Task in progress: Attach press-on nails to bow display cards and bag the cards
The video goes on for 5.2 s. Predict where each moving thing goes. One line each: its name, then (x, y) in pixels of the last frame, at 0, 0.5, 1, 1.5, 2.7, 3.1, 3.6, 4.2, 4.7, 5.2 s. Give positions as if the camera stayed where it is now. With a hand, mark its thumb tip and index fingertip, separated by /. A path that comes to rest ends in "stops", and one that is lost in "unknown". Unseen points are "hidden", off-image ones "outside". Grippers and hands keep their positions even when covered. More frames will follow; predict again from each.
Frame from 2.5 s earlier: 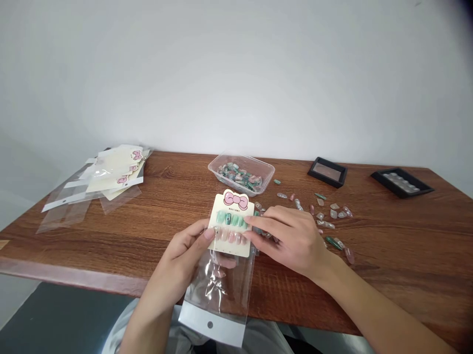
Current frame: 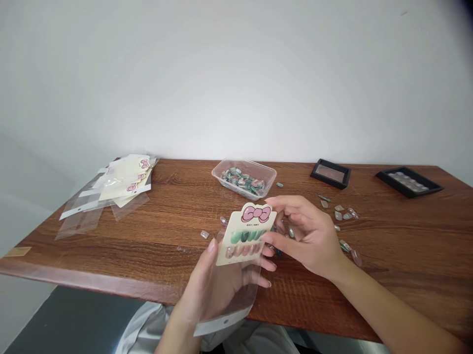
bow card with green and pink nails: (246, 235) (244, 241) (240, 251) (240, 252) (230, 293) (228, 290) (229, 290) (228, 248) (233, 224) (234, 230)
clear bag with white header: (231, 281) (227, 285) (227, 290) (228, 292) (227, 298) (225, 297) (226, 296) (220, 256) (227, 227) (227, 233)
left hand: (217, 233)/(260, 232) (218, 239)/(259, 237) (218, 239)/(253, 231) (218, 240)/(258, 239) (224, 238)/(250, 235) (223, 231)/(249, 233) (218, 226)/(250, 229) (200, 221)/(253, 238) (209, 226)/(216, 216) (212, 230)/(221, 224)
right hand: (265, 233)/(266, 205) (263, 238)/(266, 208) (257, 246)/(257, 215) (263, 242)/(257, 216) (259, 276)/(246, 256) (256, 277)/(236, 252) (251, 259)/(240, 248) (254, 233)/(249, 221) (265, 207)/(256, 212) (259, 221)/(260, 225)

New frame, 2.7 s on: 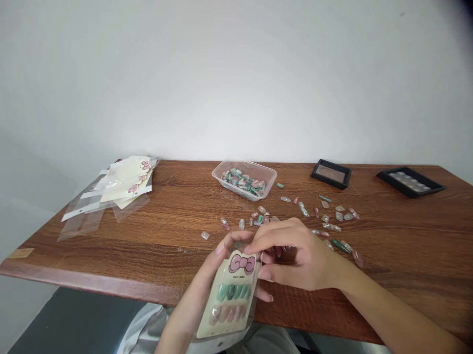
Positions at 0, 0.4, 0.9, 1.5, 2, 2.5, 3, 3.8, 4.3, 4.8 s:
bow card with green and pink nails: (231, 295) (228, 291) (229, 292) (228, 250) (233, 226) (234, 231) (235, 232) (234, 234) (233, 234) (224, 220)
clear bag with white header: (228, 300) (226, 298) (227, 297) (220, 258) (227, 229) (227, 235) (229, 235) (229, 237) (228, 237) (219, 226)
left hand: (224, 239)/(250, 236) (223, 232)/(249, 234) (218, 227)/(250, 230) (200, 223)/(253, 239) (210, 228)/(216, 218) (212, 231)/(221, 225) (213, 231)/(222, 225) (213, 230)/(224, 226) (216, 230)/(224, 223) (203, 227)/(207, 215)
right hand: (259, 278)/(246, 257) (256, 279)/(236, 253) (251, 260)/(240, 249) (254, 234)/(249, 223) (265, 208)/(256, 213) (259, 222)/(260, 226) (260, 220)/(259, 225) (258, 222)/(258, 227) (258, 221)/(256, 225) (259, 216)/(248, 215)

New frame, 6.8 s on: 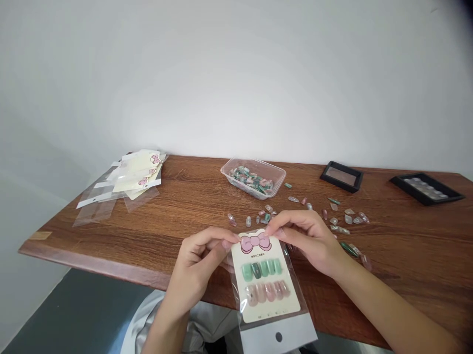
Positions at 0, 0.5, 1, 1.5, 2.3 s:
bow card with green and pink nails: (263, 276) (269, 291) (253, 267) (253, 272) (248, 252)
clear bag with white header: (267, 288) (272, 300) (253, 276) (253, 281) (251, 262)
left hand: (229, 240)/(237, 242) (225, 246)/(233, 256) (245, 239)/(231, 245) (240, 238)/(227, 243) (220, 229)/(213, 233)
right hand: (272, 228)/(267, 238) (278, 236)/(272, 250) (260, 241)/(291, 244) (261, 239)/(286, 236) (269, 241)/(259, 220)

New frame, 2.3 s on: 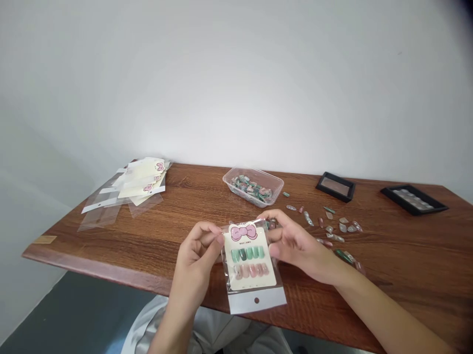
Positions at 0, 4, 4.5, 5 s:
bow card with green and pink nails: (249, 256) hidden hidden (423, 243)
clear bag with white header: (251, 265) hidden hidden (425, 248)
blank cream bow card: hidden (156, 165) (179, 199) (214, 243)
empty clear bag with white header: hidden (156, 163) (174, 185) (213, 206)
right hand: (268, 245)/(258, 226) (165, 178)/(167, 172) (185, 191)/(183, 197) (223, 242)/(219, 240)

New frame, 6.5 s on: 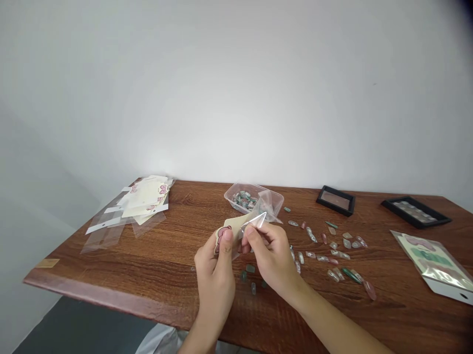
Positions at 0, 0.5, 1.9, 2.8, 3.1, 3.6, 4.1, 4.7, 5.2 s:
blank cream bow card: (234, 234) (217, 233) (187, 246) (207, 272) (211, 277) (211, 281) (204, 277) (217, 266) (231, 247)
empty clear bag with white header: (256, 218) (237, 235) (249, 226) (200, 214) (195, 221) stops
left hand: (231, 232)/(242, 245) (203, 223)/(212, 232) (198, 253)/(188, 224) (214, 306)/(210, 245) (215, 317)/(214, 248) (212, 308)/(215, 246) (207, 300)/(208, 240) (218, 285)/(217, 231) (202, 243)/(202, 235)
right hand: (244, 225)/(244, 248) (238, 234)/(240, 260) (259, 235)/(262, 257) (211, 224)/(215, 221) (208, 232)/(208, 223) (227, 264)/(222, 259) (229, 263)/(225, 258) (238, 245)/(233, 248) (240, 231)/(244, 247)

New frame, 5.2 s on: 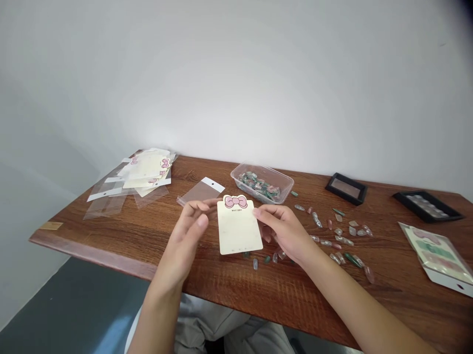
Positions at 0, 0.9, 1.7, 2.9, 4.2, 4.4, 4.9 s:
blank cream bow card: (239, 225) (207, 220) (212, 221) (214, 223) stops
left hand: (211, 219)/(210, 211) (185, 201)/(214, 195) (199, 201)/(213, 188) (204, 202)/(217, 191) stops
right hand: (250, 210)/(252, 227) (273, 208)/(272, 216) (281, 220)/(279, 222) (270, 246)/(268, 239) (290, 235)/(286, 234) (289, 235)/(285, 232) (282, 236)/(285, 238)

